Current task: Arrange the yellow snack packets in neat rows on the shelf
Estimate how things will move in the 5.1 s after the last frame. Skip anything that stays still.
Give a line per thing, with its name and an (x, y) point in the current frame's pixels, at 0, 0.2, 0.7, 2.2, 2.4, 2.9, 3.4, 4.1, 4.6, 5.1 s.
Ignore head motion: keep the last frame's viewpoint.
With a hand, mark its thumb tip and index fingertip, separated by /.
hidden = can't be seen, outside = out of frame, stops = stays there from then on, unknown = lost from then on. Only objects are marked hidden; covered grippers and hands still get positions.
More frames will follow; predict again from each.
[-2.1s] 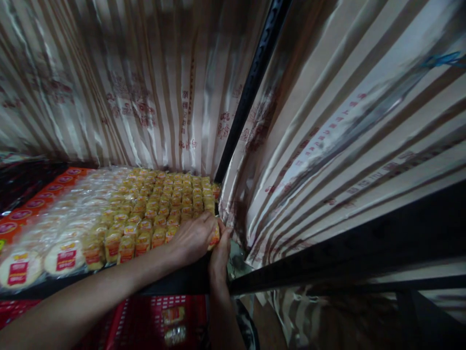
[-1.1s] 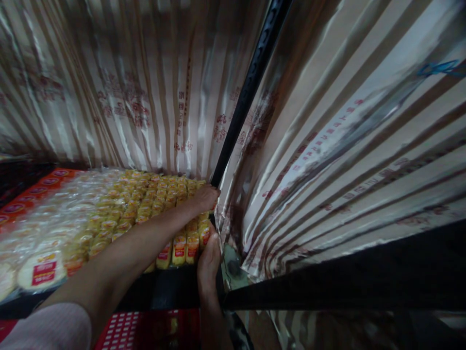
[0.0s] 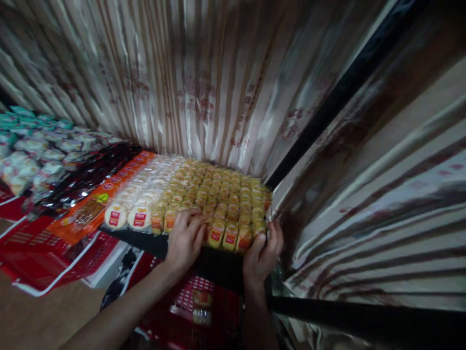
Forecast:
yellow snack packet: (179, 228) (179, 228) (179, 228) (280, 200) (278, 203) hidden hidden hidden hidden hidden
left hand: (201, 224)/(206, 219) (156, 226)/(154, 215) (178, 234)/(173, 217) (278, 205)/(283, 194) (274, 206)/(281, 198) (271, 203)/(272, 203) (270, 202)/(270, 202) (232, 224)/(237, 219) (189, 234)/(185, 222) (190, 235)/(185, 228)
right hand: (261, 237)/(267, 222) (248, 236)/(254, 221) (193, 246)/(186, 231) (263, 237)/(268, 222) (259, 237)/(263, 221) (259, 237)/(261, 223) (261, 236)/(262, 225) (247, 241)/(246, 229) (198, 244)/(189, 231) (202, 245)/(194, 231)

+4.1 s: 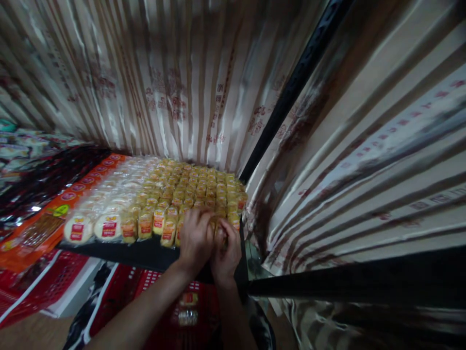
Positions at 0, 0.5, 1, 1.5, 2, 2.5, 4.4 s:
yellow snack packet: (168, 232) (168, 229) (167, 231) (204, 213) (246, 200) (245, 204) (245, 196)
left hand: (207, 220)/(212, 214) (166, 237)/(161, 225) (166, 237)/(162, 230) (207, 219)/(198, 206) (244, 205)/(249, 193) (244, 205)/(245, 201) unknown
right hand: (222, 234)/(220, 222) (175, 245)/(166, 233) (179, 245)/(170, 232) (226, 230)/(238, 218) (220, 232)/(229, 220) (226, 233)/(230, 221) unknown

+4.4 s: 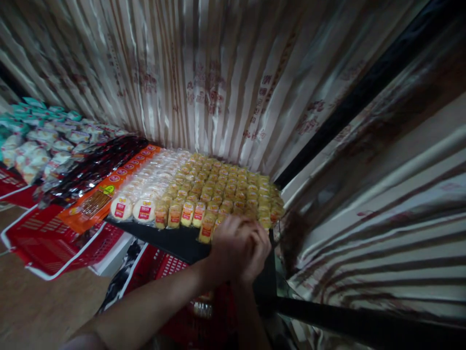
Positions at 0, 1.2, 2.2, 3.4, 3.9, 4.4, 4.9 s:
yellow snack packet: (207, 228) (230, 223) (293, 217) hidden hidden hidden (275, 211)

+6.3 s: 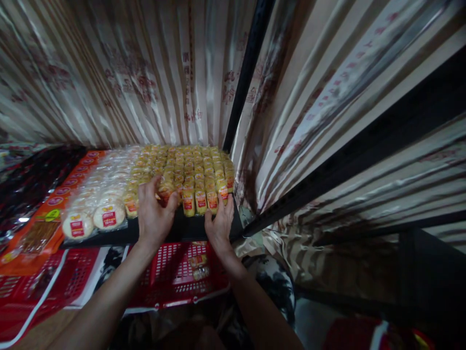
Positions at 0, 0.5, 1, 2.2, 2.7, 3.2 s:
yellow snack packet: (167, 193) (223, 177) (233, 182) (233, 182) (231, 179) (218, 173)
left hand: (173, 192)/(162, 175) (225, 183)/(221, 168) (230, 184)/(234, 174) (230, 184)/(231, 182) (228, 185)/(231, 181) (204, 192)/(208, 183)
right hand: (212, 211)/(219, 195) (206, 211)/(216, 197) (206, 210)/(219, 195) (218, 204)/(231, 192) (216, 203)/(224, 193) unknown

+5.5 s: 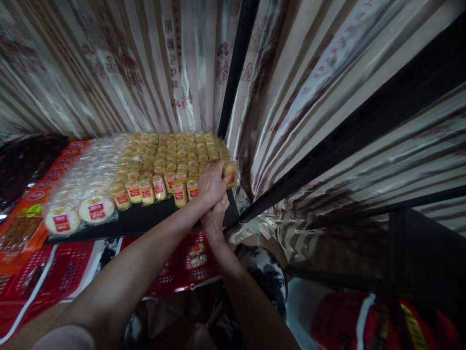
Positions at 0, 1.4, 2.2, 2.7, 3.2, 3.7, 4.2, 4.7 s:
yellow snack packet: (121, 196) (121, 196) (121, 196) (121, 196) (121, 192) (119, 192) (108, 192) (193, 187)
left hand: (225, 177)/(227, 165) (223, 180)/(225, 171) (200, 199)/(208, 194) (103, 222)/(110, 211) (117, 205)/(117, 185) (122, 202)/(115, 188) (113, 198)/(96, 185) (188, 196)/(189, 182)

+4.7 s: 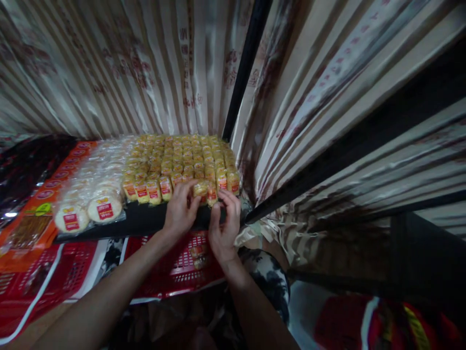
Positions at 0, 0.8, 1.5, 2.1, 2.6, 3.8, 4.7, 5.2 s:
yellow snack packet: (202, 189) (239, 186) (236, 183) (236, 184) (237, 189) stops
left hand: (197, 197)/(198, 183) (235, 193)/(240, 182) (231, 194)/(235, 188) (224, 197)/(230, 190) (204, 209)/(208, 198) (217, 199)/(223, 187) (222, 190)/(229, 183) (221, 191)/(223, 184)
right hand: (220, 207)/(217, 194) (233, 205)/(237, 195) (232, 202)/(234, 192) (232, 201)/(233, 192) (224, 208)/(224, 196) (218, 211)/(217, 198) (225, 209)/(234, 195) (224, 210)/(231, 195)

